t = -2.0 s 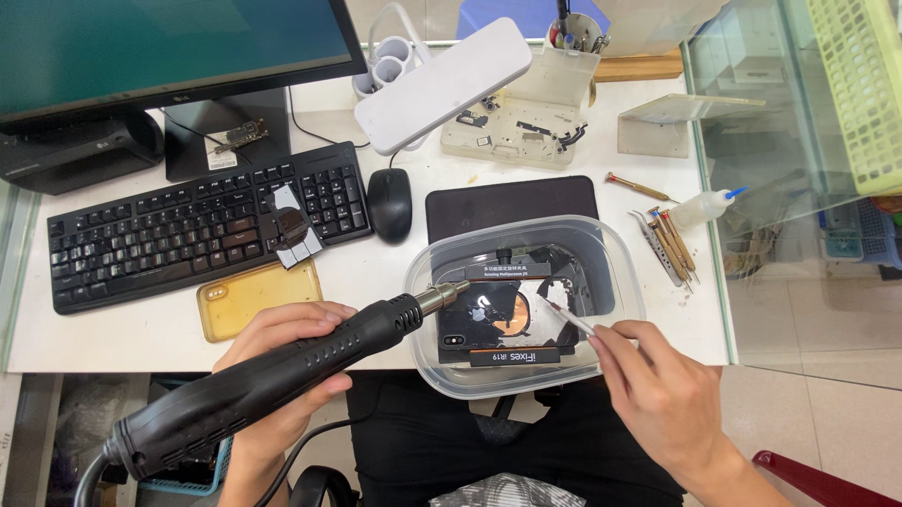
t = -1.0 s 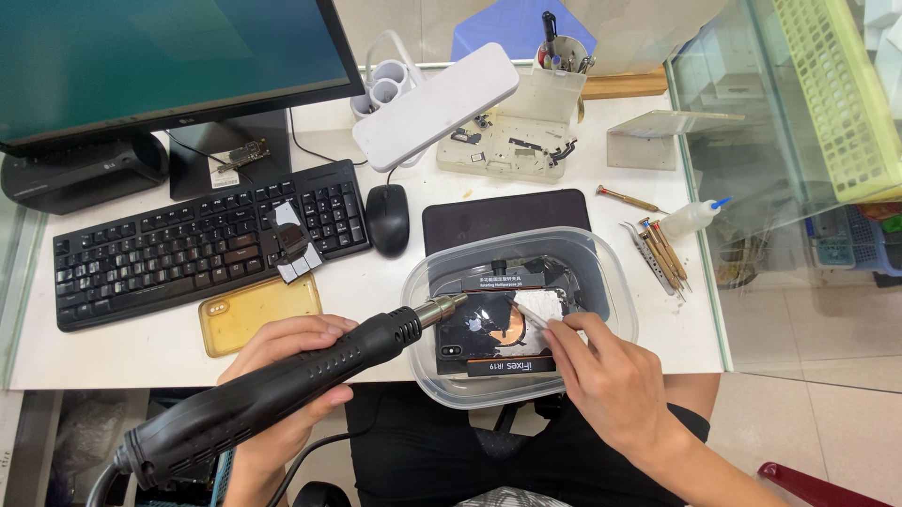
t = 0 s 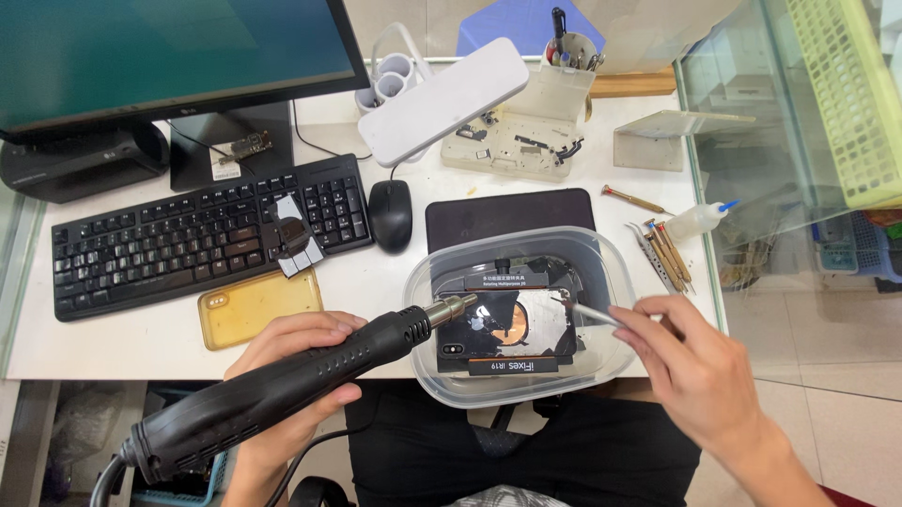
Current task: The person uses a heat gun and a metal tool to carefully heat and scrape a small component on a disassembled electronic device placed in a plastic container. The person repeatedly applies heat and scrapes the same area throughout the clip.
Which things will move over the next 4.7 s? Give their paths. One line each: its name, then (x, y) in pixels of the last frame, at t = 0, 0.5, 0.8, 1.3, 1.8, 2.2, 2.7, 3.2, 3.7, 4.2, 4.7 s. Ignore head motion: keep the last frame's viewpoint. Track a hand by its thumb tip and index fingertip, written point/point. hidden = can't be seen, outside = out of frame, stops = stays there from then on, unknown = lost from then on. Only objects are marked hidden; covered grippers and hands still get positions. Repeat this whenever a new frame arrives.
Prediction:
black heat gun: (285, 383) (303, 386) (303, 387) (309, 388) (307, 386) (311, 384) (298, 388) stops
thin metal scraping tool: (598, 315) (562, 309) (555, 306) (552, 326) (556, 317) (556, 305) (558, 303) (561, 304) (556, 300) stops
left hand: (368, 387)/(343, 335) (383, 390)/(359, 341) (384, 391)/(362, 342) (386, 390)/(363, 342) (384, 391)/(364, 343) (385, 390)/(363, 339) (380, 389)/(356, 341) stops
right hand: (617, 335)/(615, 311) (583, 325)/(574, 305) (584, 324)/(565, 301) (578, 344)/(563, 320) (585, 342)/(567, 315) (589, 324)/(567, 299) (617, 318)/(561, 297) (616, 319)/(578, 300) (611, 315)/(567, 295) (594, 314)/(562, 295) (595, 314)/(564, 295)

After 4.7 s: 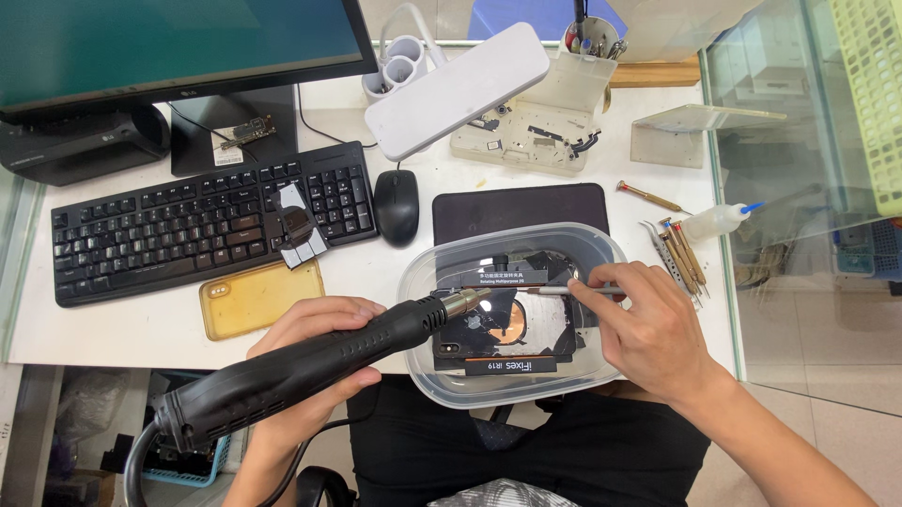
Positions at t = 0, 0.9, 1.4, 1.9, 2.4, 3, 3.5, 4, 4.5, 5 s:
black heat gun: (306, 366) (305, 367) (307, 369) (305, 372) (301, 376) (301, 379) (302, 379) (305, 389) (295, 387) (292, 388)
thin metal scraping tool: (564, 290) (559, 289) (553, 289) (556, 292) (578, 330) (576, 330) (571, 335) (549, 337) (547, 339) (539, 339)
left hand: (387, 371)/(366, 322) (385, 372)/(364, 322) (386, 374)/(365, 324) (385, 375)/(364, 324) (386, 382)/(362, 329) (383, 383)/(359, 332) (385, 384)/(359, 333) (385, 395)/(361, 345) (379, 389)/(354, 339) (376, 388)/(351, 340)
right hand: (607, 306)/(577, 286) (615, 305)/(568, 285) (606, 304)/(557, 284) (611, 303)/(564, 284) (589, 348)/(552, 327) (588, 348)/(552, 329) (585, 351)/(545, 331) (564, 351)/(561, 332) (569, 347)/(557, 330) (557, 352)/(548, 332)

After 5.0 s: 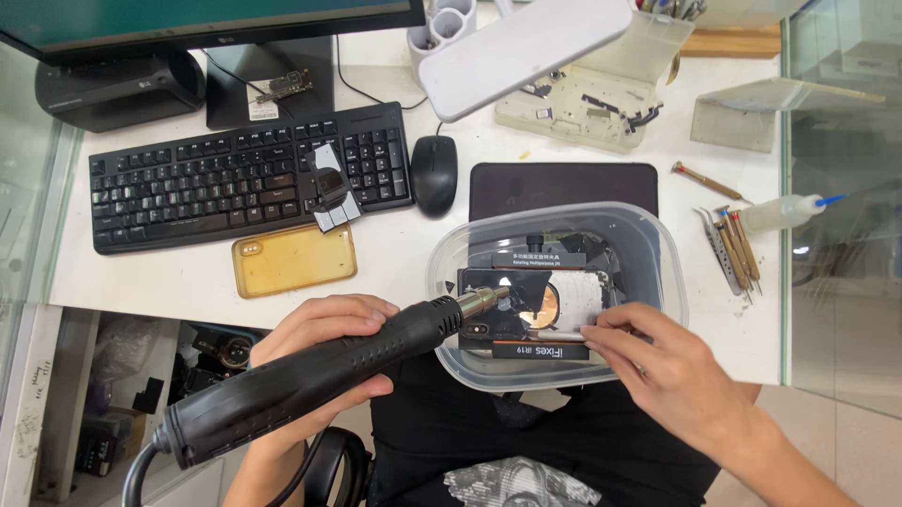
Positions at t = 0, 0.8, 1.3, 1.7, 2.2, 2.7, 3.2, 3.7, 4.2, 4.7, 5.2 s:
right hand: (591, 351)/(583, 330) (610, 358)/(594, 327) (595, 362)/(583, 337) (608, 361)/(601, 336) (588, 363)/(579, 338) (584, 347)/(572, 333) (585, 346)/(576, 326) (598, 359)/(591, 338) (594, 361)/(586, 337) (587, 356)/(580, 333) (600, 357)/(593, 336)

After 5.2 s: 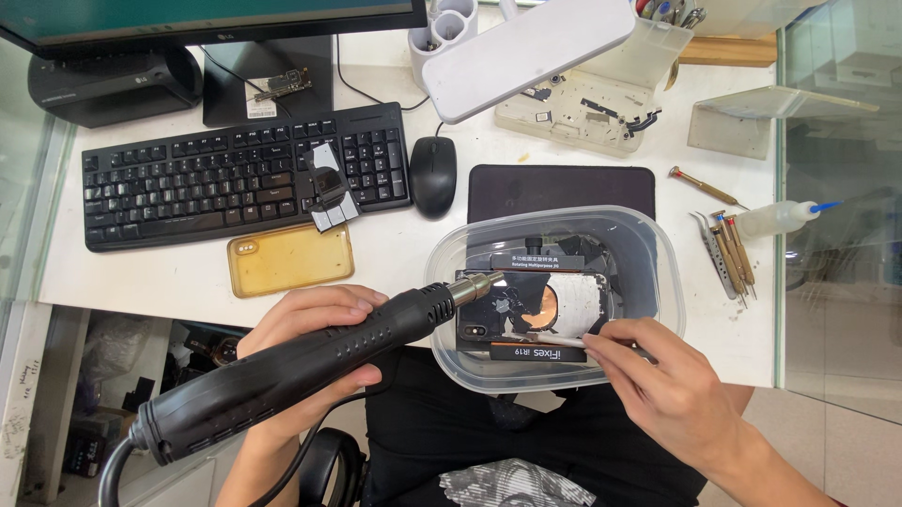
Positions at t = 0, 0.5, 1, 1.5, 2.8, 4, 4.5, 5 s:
thin metal scraping tool: (569, 341) (562, 340) (558, 341) (554, 346) (558, 331) (562, 330) (555, 332) (550, 324)
right hand: (596, 357)/(589, 335) (585, 361)/(577, 334) (579, 365)/(576, 341) (572, 372)/(569, 346) (580, 340)/(563, 325) (584, 347)/(575, 328) (597, 347)/(567, 330) (584, 340)/(561, 321)

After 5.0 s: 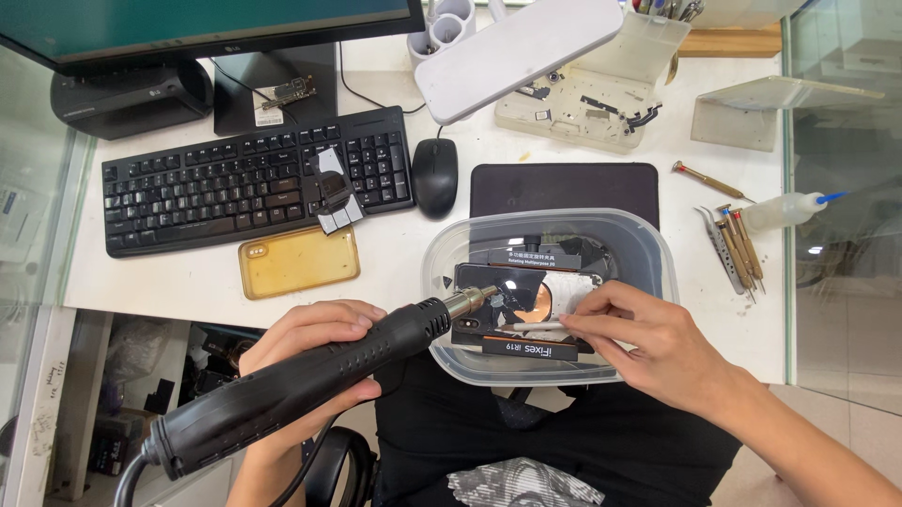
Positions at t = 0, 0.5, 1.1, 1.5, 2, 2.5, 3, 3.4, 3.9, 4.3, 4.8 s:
thin metal scraping tool: (551, 325) (546, 331) (551, 331) (549, 332) (558, 332) (558, 335) (570, 331) (574, 336) (571, 346) (579, 335) (577, 331)
right hand: (586, 341)/(562, 322) (578, 343)/(559, 324) (579, 350)/(561, 327) (580, 352)/(559, 329) (584, 347)/(571, 324) (579, 356)/(568, 336) (593, 350)/(585, 329) (604, 355)/(592, 333) (596, 362)/(583, 341) (606, 354)/(597, 333) (603, 351)/(595, 330)

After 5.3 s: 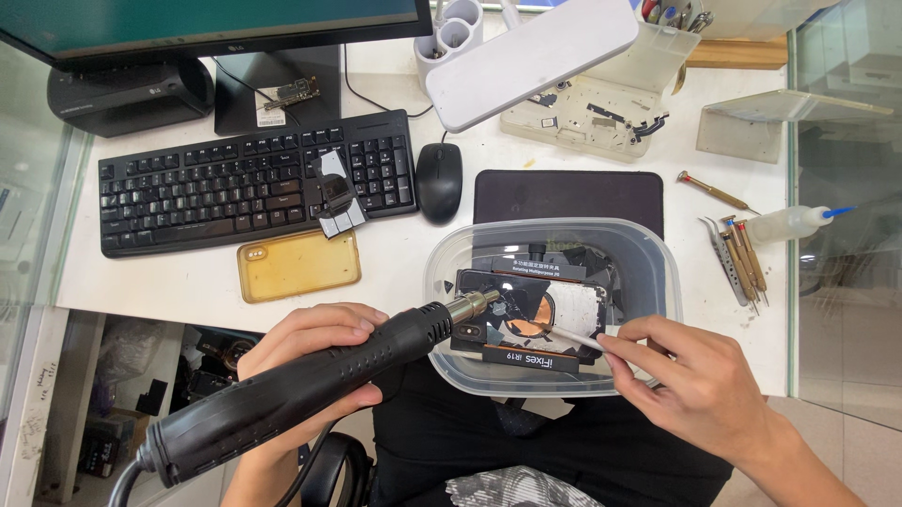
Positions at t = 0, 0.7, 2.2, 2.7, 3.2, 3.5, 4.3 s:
thin metal scraping tool: (586, 341) (557, 346) (576, 344) stops
right hand: (611, 361)/(606, 338) (578, 367)/(572, 346) (621, 360)/(595, 334) (610, 365)/(591, 339) stops

